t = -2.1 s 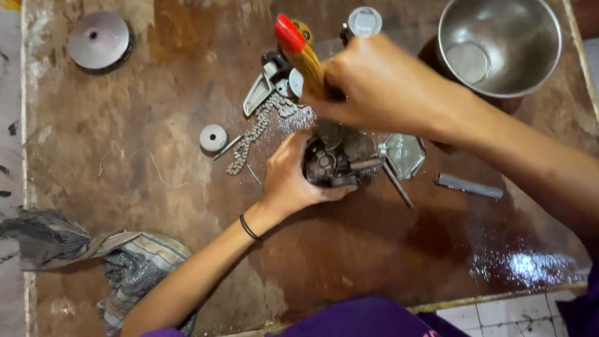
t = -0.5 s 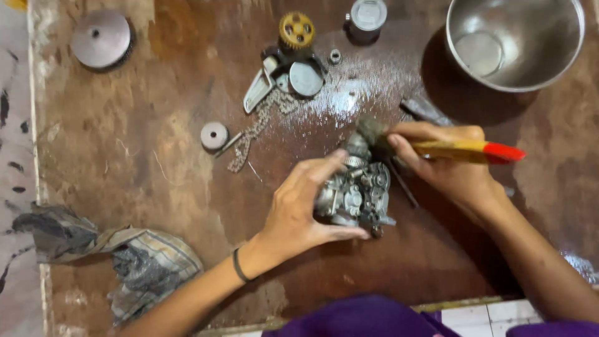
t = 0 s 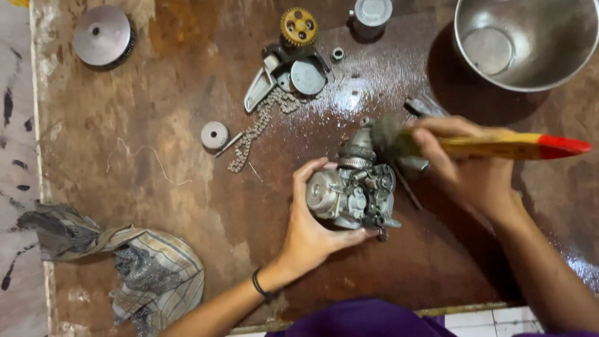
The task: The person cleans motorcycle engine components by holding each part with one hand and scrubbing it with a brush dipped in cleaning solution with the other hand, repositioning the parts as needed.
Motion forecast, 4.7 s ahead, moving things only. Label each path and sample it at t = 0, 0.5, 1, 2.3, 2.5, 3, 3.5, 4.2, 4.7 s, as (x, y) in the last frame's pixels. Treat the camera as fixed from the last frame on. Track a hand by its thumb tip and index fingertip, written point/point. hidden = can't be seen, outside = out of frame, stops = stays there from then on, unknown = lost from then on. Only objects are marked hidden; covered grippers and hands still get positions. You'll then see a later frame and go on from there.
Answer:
wooden paintbrush with red tip: (473, 145) (470, 135) (435, 118) (436, 125) (401, 108) (322, 97) (363, 122) (415, 133) (412, 126)
metal carburetor: (356, 185) (347, 182) (345, 179) (353, 179) (352, 179) (351, 184) (355, 185) (339, 176) (337, 176)
left hand: (368, 232)/(314, 156) (351, 221)/(319, 155) (346, 232)/(338, 154) (352, 234)/(360, 168) (351, 234)/(360, 170) (352, 233)/(359, 169) (353, 236)/(359, 171) (406, 214)/(404, 203) (407, 208)/(399, 201)
right hand: (412, 139)/(409, 129) (407, 127)/(404, 116) (391, 114)/(389, 105) (387, 119)/(388, 107) (368, 118)/(369, 103) (314, 127)/(333, 113) (329, 151)/(323, 158) (374, 126)/(370, 147) (371, 122)/(378, 155)

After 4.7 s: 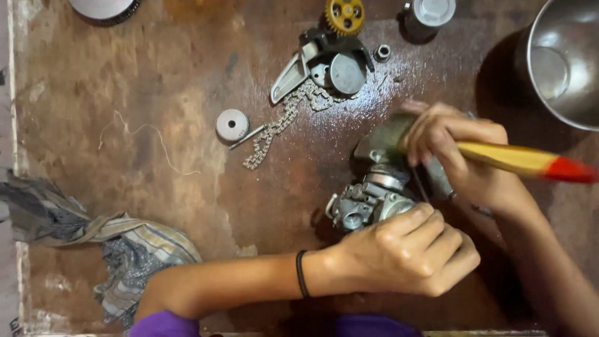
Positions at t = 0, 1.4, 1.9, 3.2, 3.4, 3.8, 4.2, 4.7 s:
wooden paintbrush with red tip: (477, 154) (493, 174) (507, 190) (498, 194) (497, 186) (436, 150) (377, 131) (424, 70)
left hand: (456, 246)/(448, 237) (463, 248)/(452, 239) (457, 246)/(447, 237) (450, 248)/(436, 244) (450, 247)/(445, 241) (449, 246)/(445, 245) (452, 247)/(448, 240) (453, 245)/(442, 239)
right hand: (429, 140)/(424, 176) (451, 149)/(442, 179) (474, 172)/(457, 198) (466, 175)/(449, 202) (449, 147)/(444, 188) (372, 170)/(392, 179) (337, 147)/(351, 141) (380, 75)/(379, 103)

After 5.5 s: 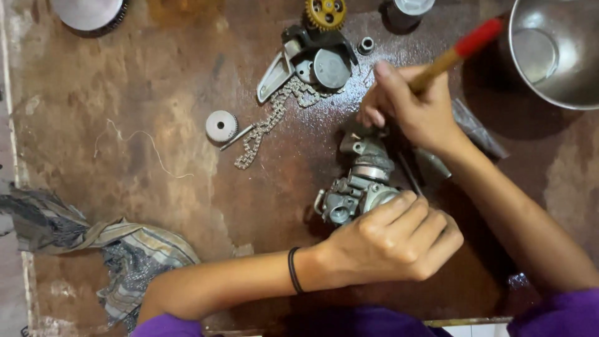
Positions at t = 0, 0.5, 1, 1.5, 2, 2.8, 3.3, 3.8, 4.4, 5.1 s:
wooden paintbrush with red tip: (421, 81) (425, 84) (417, 91) (413, 127) (440, 82) (451, 79) (447, 77) (547, 26) (586, 21) (407, 68)
left hand: (442, 231)/(427, 225) (436, 231)/(430, 223) (442, 227)/(433, 219) (441, 226)/(432, 221) (437, 225)/(430, 219) (437, 222)/(429, 216) (439, 223)/(432, 216) (438, 220)/(431, 217) (432, 217)/(423, 217) (442, 221)/(431, 217)
right hand: (385, 68)/(387, 123) (377, 72)/(374, 120) (387, 63)/(379, 118) (365, 112)/(374, 159) (393, 78)/(412, 133) (394, 78)/(418, 129) (394, 72)/(409, 122) (529, 23)/(502, 65) outside (360, 79)/(394, 108)

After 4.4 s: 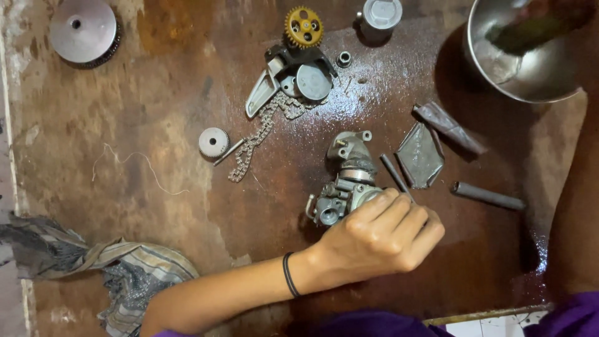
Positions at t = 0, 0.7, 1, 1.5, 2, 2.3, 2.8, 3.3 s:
wooden paintbrush with red tip: (552, 23) (384, 77) (376, 88) (402, 74) (381, 104) (374, 107) (375, 122) (402, 97)
left hand: (419, 217)/(411, 217) (429, 220)/(419, 217) (431, 221)/(421, 218) stops
right hand: outside/(569, 35) (341, 90)/(376, 115) (345, 101)/(366, 134) (352, 94)/(365, 121) (339, 107)/(372, 132) (331, 104)/(344, 137) (341, 104)/(359, 142) (354, 106)/(378, 146)

